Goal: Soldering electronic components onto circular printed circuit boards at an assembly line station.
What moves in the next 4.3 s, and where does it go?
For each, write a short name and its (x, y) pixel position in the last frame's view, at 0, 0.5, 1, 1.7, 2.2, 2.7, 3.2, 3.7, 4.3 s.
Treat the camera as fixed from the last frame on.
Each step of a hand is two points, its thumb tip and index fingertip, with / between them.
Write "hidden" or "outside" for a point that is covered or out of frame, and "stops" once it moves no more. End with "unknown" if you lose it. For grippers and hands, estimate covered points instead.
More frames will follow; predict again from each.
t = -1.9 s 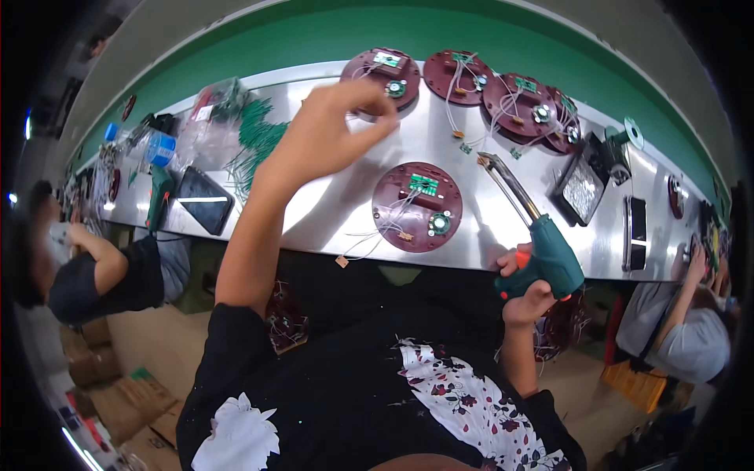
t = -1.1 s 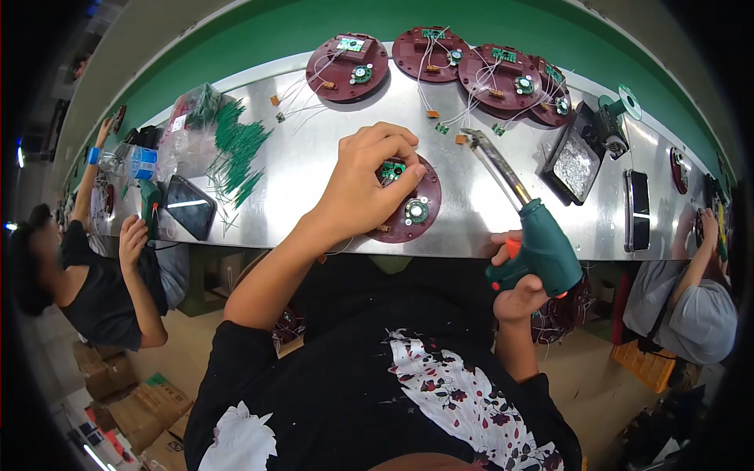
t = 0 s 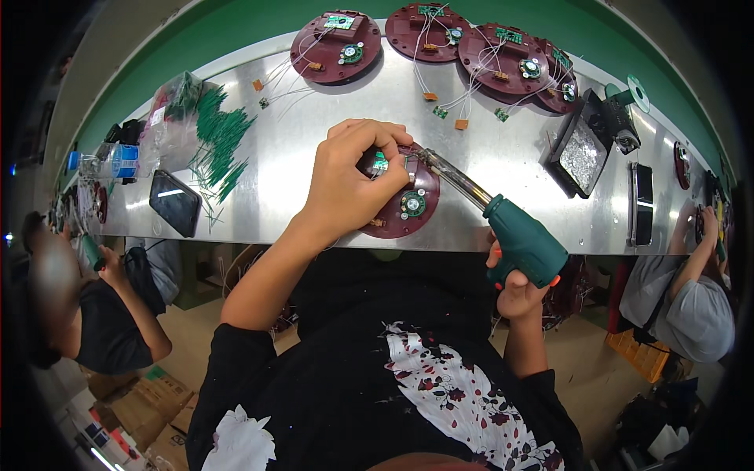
green soldering gun: (518, 235) (535, 234) (533, 233) (547, 229) (565, 227) (571, 217) (567, 216) (543, 229) (501, 219)
maroon circuit board disc: (396, 193) (396, 193) (395, 191) outside outside stops
maroon circuit board disc: (336, 45) (336, 45) (336, 45) (336, 45) (359, 80) (372, 173) (372, 173) (385, 174) (390, 176)
left hand: (399, 162)/(392, 156) (399, 162)/(391, 158) (400, 161)/(391, 156) (347, 31)/outside (375, 132)/(346, 31) (280, 130)/(262, 110) (251, 119)/(249, 116) (371, 153)/(367, 148) (380, 148)/(371, 147)
right hand: (515, 282)/(499, 225) (527, 281)/(507, 220) (529, 280)/(512, 218) (549, 275)/(530, 208) (566, 273)/(537, 216) (577, 263)/(542, 211) (573, 263)/(542, 209) (541, 274)/(523, 212) (495, 264)/(481, 212)

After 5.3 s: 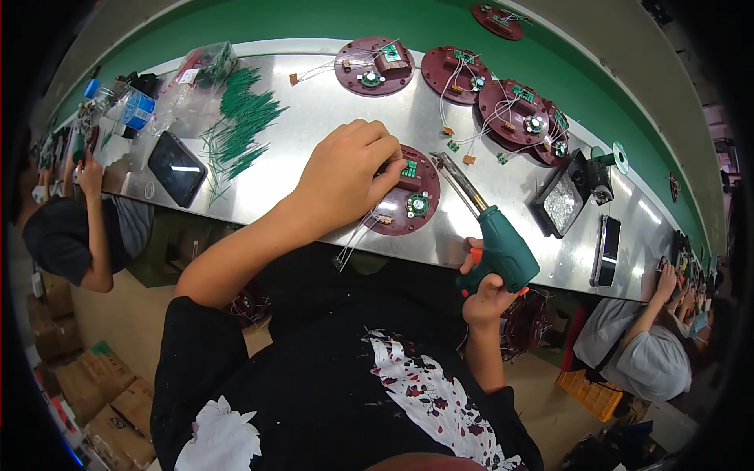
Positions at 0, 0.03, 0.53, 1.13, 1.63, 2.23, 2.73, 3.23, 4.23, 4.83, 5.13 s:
green soldering gun: (503, 245) (503, 245) (491, 246) (503, 245) (507, 245) (653, 269) (720, 257) (539, 245) (545, 263) (520, 278) (514, 284)
maroon circuit board disc: (398, 191) (399, 191) (398, 190) (399, 190) (394, 191) (388, 190) (390, 204) (399, 208) (411, 219) stops
left hand: (400, 167)/(391, 161) (400, 167)/(391, 161) (396, 163)/(391, 160) (398, 163)/(390, 160) (387, 154)/(380, 149) (372, 169)/(373, 155) (407, 173)/(403, 168) (418, 185)/(410, 180) (425, 203)/(419, 200) (423, 207)/(414, 205) (421, 205)/(413, 205)
right hand: (496, 283)/(484, 234) (497, 283)/(484, 235) (482, 284)/(471, 238) (496, 280)/(480, 240) (500, 281)/(484, 238) (647, 310)/(628, 242) (720, 278)/(701, 202) (529, 275)/(517, 230) (539, 293)/(518, 248) (514, 309)/(490, 272) (498, 305)/(484, 284)

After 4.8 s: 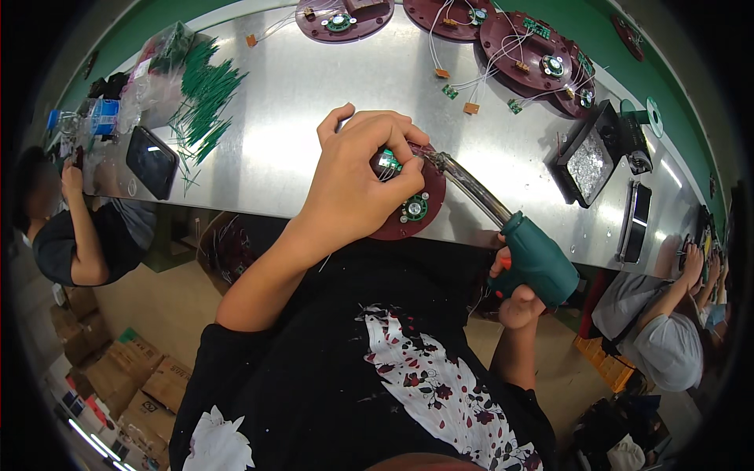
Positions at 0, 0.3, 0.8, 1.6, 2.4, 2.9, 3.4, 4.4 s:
green soldering gun: (536, 256) (529, 260) (547, 251) (547, 245) (556, 243) (560, 234) (561, 234) (508, 236)
maroon circuit board disc: (396, 190) (396, 190) (394, 191) outside outside stops
maroon circuit board disc: (344, 14) (344, 14) (344, 14) (344, 14) (361, 132) (378, 128) (378, 128) (390, 170)
left hand: (415, 169)/(404, 168) (413, 167)/(403, 168) (412, 167)/(401, 166) outside (376, 166)/(340, 102) (203, 123)/(202, 114) (218, 109)/(214, 102) (381, 147)/(374, 139)
right hand: (527, 296)/(502, 243) (508, 288)/(494, 256) (535, 297)/(506, 236) (535, 285)/(528, 216) (545, 281)/(533, 216) (550, 275)/(542, 216) (554, 275)/(542, 216) (492, 284)/(485, 217)

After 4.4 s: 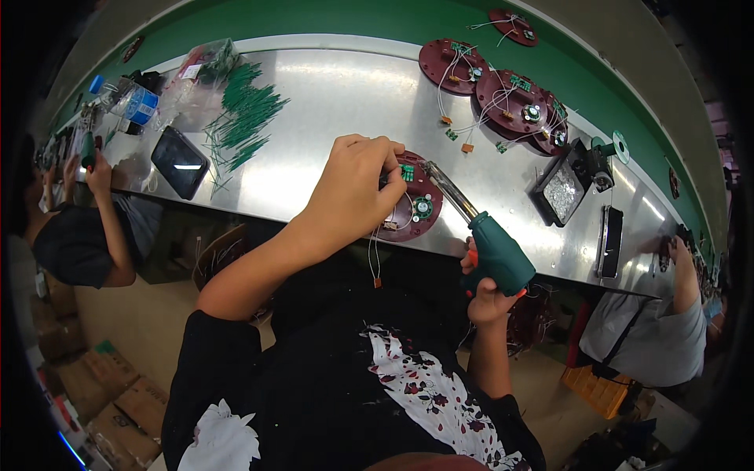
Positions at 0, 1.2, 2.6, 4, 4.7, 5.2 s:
green soldering gun: (497, 251) (504, 250) (510, 243) (504, 252) (520, 252) (521, 249)
maroon circuit board disc: (399, 197) (400, 197) (385, 180) (397, 209) stops
left hand: (396, 174)/(392, 167) (391, 174)/(385, 169) (356, 151)/(351, 132) (400, 185)/(393, 188) stops
right hand: (487, 287)/(477, 239) (489, 283)/(480, 238) (500, 277)/(490, 230) (497, 285)/(480, 246) (508, 285)/(493, 236) (513, 284)/(500, 233)

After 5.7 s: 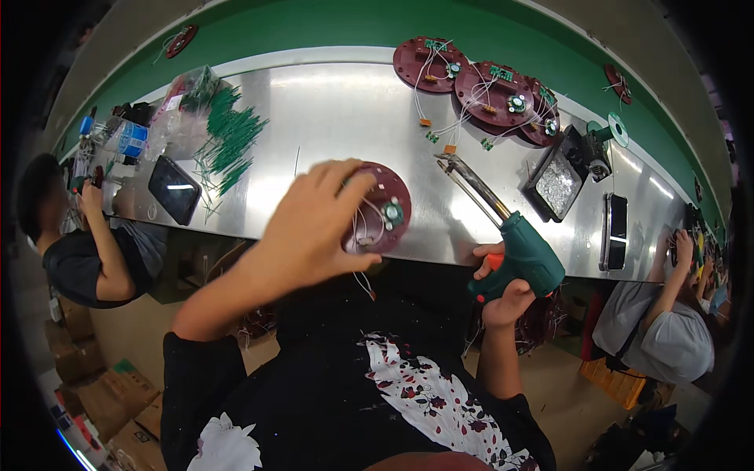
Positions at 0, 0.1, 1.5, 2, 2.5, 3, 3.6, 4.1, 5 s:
green soldering gun: (528, 251) (534, 252) (547, 250) (531, 244) (480, 237) (490, 236) (501, 235) (513, 237) (488, 256)
maroon circuit board disc: (365, 208) (348, 111) (404, 7) stops
maroon circuit board disc: (430, 65) (430, 65) (430, 65) (430, 65) (381, 189) (381, 189) (380, 189) (377, 188) (372, 211)
left hand: (379, 249)/(369, 175) (361, 130)/(325, 79) (305, 159)/(286, 148) (324, 150)/(318, 146) (378, 160)/(369, 142) (378, 162)/(370, 143) (380, 162)/(373, 142) (388, 152)/(382, 145) (383, 191)/(373, 188)
right hand: (523, 288)/(505, 232) (528, 289)/(509, 231) (553, 286)/(511, 243) (531, 283)/(500, 234) (464, 272)/(460, 233) unknown

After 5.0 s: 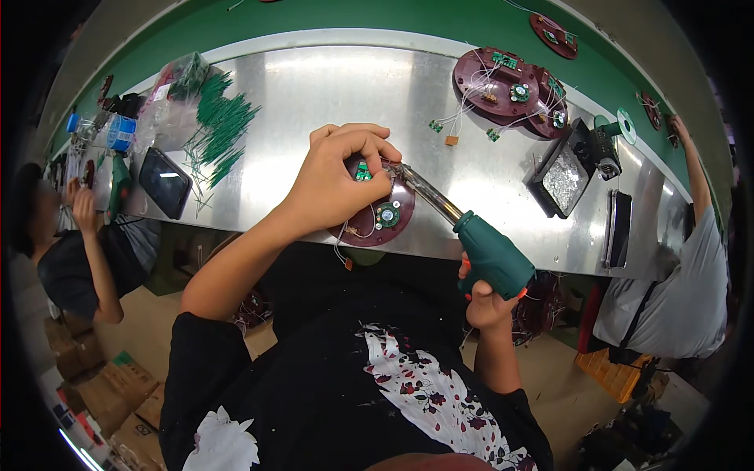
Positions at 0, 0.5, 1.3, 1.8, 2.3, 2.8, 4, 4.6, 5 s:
green soldering gun: (490, 251) (493, 252) (490, 253) (488, 253) (499, 249) (511, 244) (562, 248) (564, 246) (567, 258)
maroon circuit board disc: (370, 201) (370, 202) (371, 203) (371, 203) (372, 202) (372, 201) (379, 194) (343, 48) outside
right hand: (479, 290)/(470, 241) (479, 289)/(472, 239) (470, 290)/(473, 240) (465, 291)/(472, 239) (483, 288)/(475, 235) (504, 284)/(490, 225) (535, 256)/(537, 232) (540, 256)/(537, 230) (541, 265)/(537, 235)

